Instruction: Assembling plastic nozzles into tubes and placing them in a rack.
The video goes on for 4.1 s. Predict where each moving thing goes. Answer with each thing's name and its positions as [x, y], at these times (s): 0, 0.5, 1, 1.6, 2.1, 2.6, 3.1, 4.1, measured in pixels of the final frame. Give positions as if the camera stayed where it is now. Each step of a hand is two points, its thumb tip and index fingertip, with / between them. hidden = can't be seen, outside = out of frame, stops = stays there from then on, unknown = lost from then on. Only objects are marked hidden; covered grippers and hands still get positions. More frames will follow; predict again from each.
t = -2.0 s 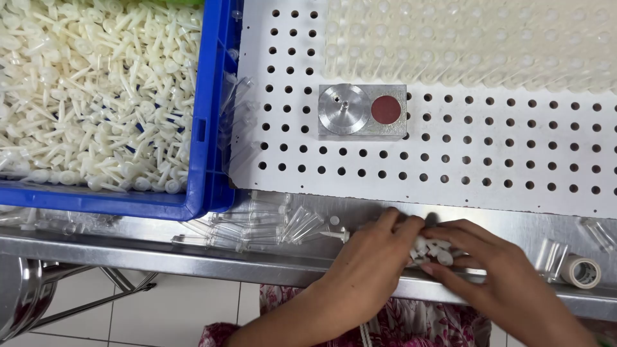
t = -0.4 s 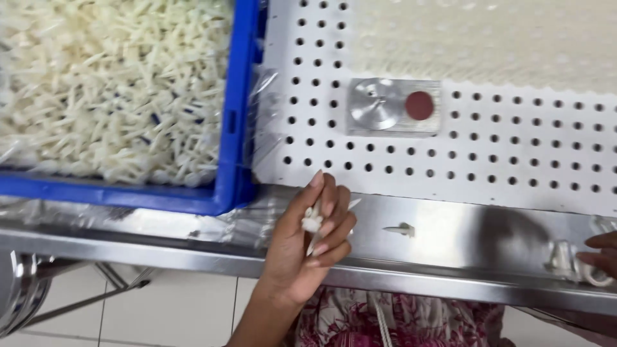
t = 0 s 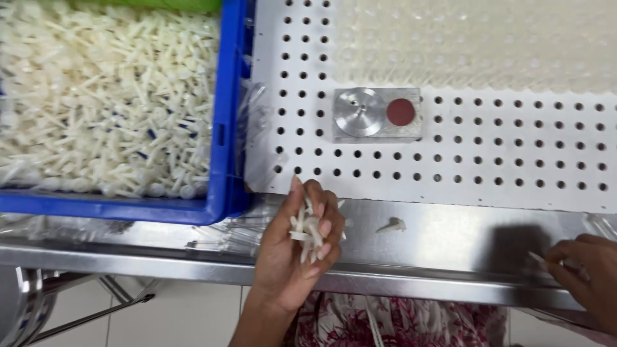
bunch of white plastic nozzles: [308, 231] [274, 247] [264, 258] [302, 196] [303, 194] [306, 175] [301, 173] [302, 186]
white plastic nozzle: [392, 226] [365, 226] hidden hidden hidden hidden hidden hidden
clear plastic tubes: hidden hidden hidden hidden [461, 131] [431, 102] [399, 161] [397, 166]
white plastic nozzle: hidden hidden hidden hidden [330, 154] [354, 161] [351, 163] [375, 164]
left hand: [289, 183]/[315, 216] [260, 191]/[281, 226] [245, 207]/[269, 222] [287, 142]/[307, 158] [309, 150]/[332, 148] [344, 163]/[347, 160] [339, 165]/[341, 167] [341, 166]/[337, 133]
right hand: [542, 265]/[550, 261] [393, 254]/[391, 235] [255, 150]/[257, 111] [380, 260]/[376, 239] [437, 159]/[435, 137] [429, 126]/[422, 101] [416, 168]/[403, 148] [404, 179]/[386, 165]

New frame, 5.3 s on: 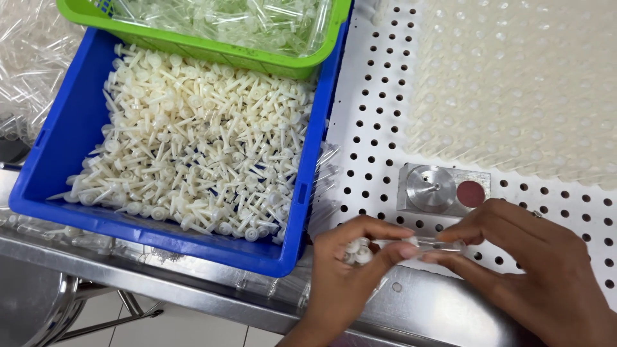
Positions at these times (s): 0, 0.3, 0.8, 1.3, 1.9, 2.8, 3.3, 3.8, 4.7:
bunch of white plastic nozzles: [358, 253] [365, 250] [384, 259] [383, 261] [383, 258] [362, 239] [394, 253] [385, 264] [365, 288]
clear plastic tubes: [439, 246] [447, 261] [466, 282] [470, 275] [470, 283] outside outside hidden hidden
left hand: [410, 248]/[408, 236] [409, 252]/[410, 252] [422, 263]/[420, 274] [431, 266]/[436, 268] [430, 268]/[432, 269] [399, 233]/[396, 231] [402, 234]/[418, 229] unknown
right hand: [447, 263]/[454, 236] [460, 277]/[448, 248] [466, 306]/[454, 271] [461, 287]/[473, 277] [463, 295]/[461, 275] outside [381, 14]/outside [344, 236]/[340, 218] [506, 284]/[504, 269]

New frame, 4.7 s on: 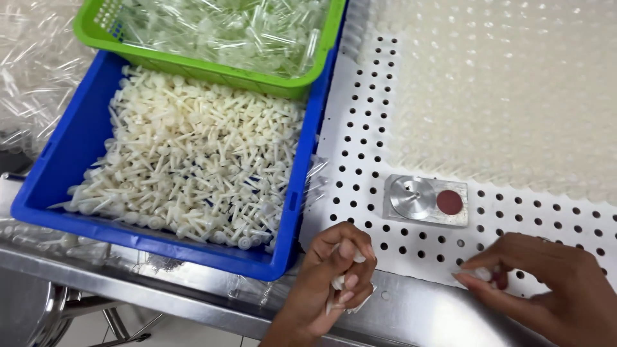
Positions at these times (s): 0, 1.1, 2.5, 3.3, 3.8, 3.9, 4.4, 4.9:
bunch of white plastic nozzles: [341, 280] [340, 266] [347, 278] [364, 281] [336, 299] [337, 287] [342, 266] [338, 266]
clear plastic tubes: [479, 275] [463, 212] [365, 36] hidden hidden hidden hidden hidden
clear plastic tubes: hidden hidden hidden [307, 207] [445, 282] [449, 264] [473, 195] [427, 254]
left hand: [347, 243]/[367, 257] [381, 263]/[383, 257] [366, 244]/[377, 259] [380, 284]/[402, 278] [333, 301]/[353, 309] [341, 285]/[363, 288] [382, 268]/[380, 259] [380, 265]/[378, 263]
right hand: [474, 284]/[473, 271] [457, 233]/[459, 210] [355, 45]/[366, 39] [315, 218]/[304, 205] [438, 289]/[433, 270] [449, 278]/[442, 259] [465, 210]/[469, 190] [447, 267]/[433, 244]

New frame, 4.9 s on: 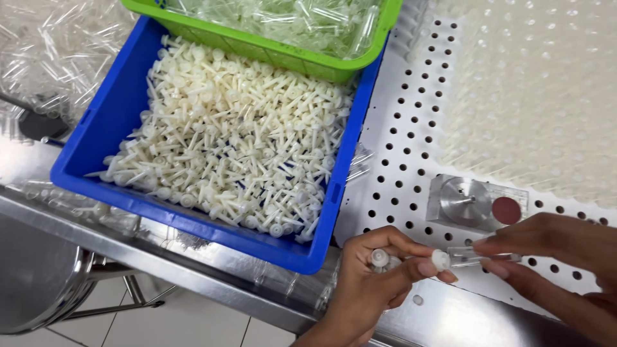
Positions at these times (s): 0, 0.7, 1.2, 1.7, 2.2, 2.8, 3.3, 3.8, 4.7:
bunch of white plastic nozzles: [383, 260] [381, 262] [369, 280] [387, 269] [388, 277] [373, 277] [394, 282] [394, 272] [382, 262]
clear plastic tubes: [477, 255] [472, 262] [453, 246] hidden hidden hidden hidden hidden hidden
clear plastic tubes: hidden hidden hidden hidden [352, 178] [495, 239] [530, 199] [475, 263] [529, 27]
left hand: [431, 263]/[428, 261] [430, 266]/[429, 259] [424, 263]/[420, 253] [401, 243]/[400, 269] [395, 250]/[406, 247] [372, 226]/[389, 243] [421, 274]/[427, 274] [432, 267]/[438, 265] [426, 253]/[425, 213]
right hand: [500, 272]/[485, 245] [481, 276]/[471, 255] [479, 230]/[471, 218] [407, 56]/[422, 36] [381, 187]/[375, 172] [500, 260]/[491, 232] [517, 216]/[522, 190] [494, 279]/[482, 251] [495, 50]/[497, 38]

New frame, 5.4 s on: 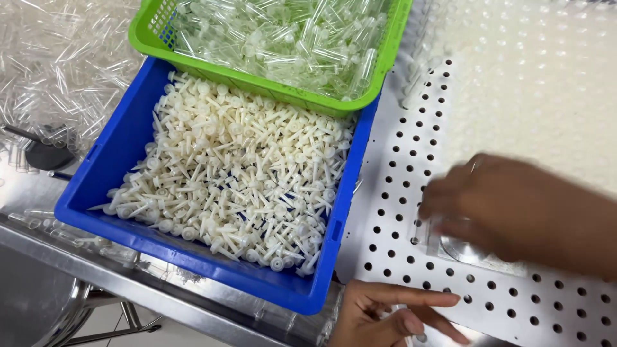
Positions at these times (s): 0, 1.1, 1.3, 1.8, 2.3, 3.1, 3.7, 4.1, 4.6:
bunch of white plastic nozzles: [397, 318] [398, 333] [398, 327] [388, 322] [397, 321] [385, 305] [380, 307] [375, 323] [414, 336]
clear plastic tubes: [427, 231] [526, 247] [545, 251] [534, 264] [487, 320] [498, 56] hidden hidden hidden
left hand: [423, 316]/[449, 303] [409, 346]/[420, 342] [428, 319]/[444, 305] [432, 304]/[427, 302] [443, 325]/[439, 326] [434, 301]/[429, 301] [374, 291]/[404, 268] [371, 292]/[419, 302] [421, 296]/[456, 303]
right hand: [448, 227]/[429, 212] [493, 343]/[484, 317] [546, 264]/[536, 243] [526, 285]/[510, 252] [504, 333]/[491, 310] [470, 68]/[476, 59] unknown

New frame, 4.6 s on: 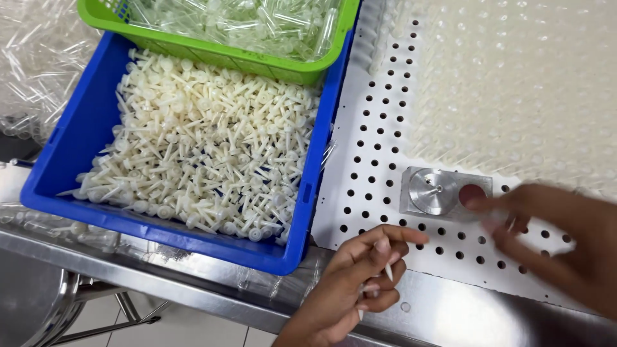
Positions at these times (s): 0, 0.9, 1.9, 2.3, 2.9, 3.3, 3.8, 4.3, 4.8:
bunch of white plastic nozzles: [381, 275] [362, 266] [356, 267] [362, 246] [337, 254] [375, 258] hidden hidden hidden
clear plastic tubes: [496, 220] [452, 248] [451, 68] hidden hidden hidden hidden hidden hidden
clear plastic tubes: hidden hidden hidden hidden hidden [444, 261] [487, 189] [441, 259] [430, 265]
left hand: [385, 238]/[418, 243] [402, 253]/[403, 246] [361, 237]/[375, 208] [355, 230]/[364, 194] [317, 223]/[359, 229] [380, 253]/[392, 234] [396, 259]/[408, 246] [392, 261]/[395, 262] [388, 263]/[388, 261]
right hand: [474, 243]/[465, 215] [471, 264]/[460, 239] [430, 91]/[432, 81] [397, 64]/[404, 40] [396, 311]/[379, 289] [446, 279]/[445, 257] [476, 206]/[480, 183] [466, 274]/[450, 250] [426, 272]/[426, 249]

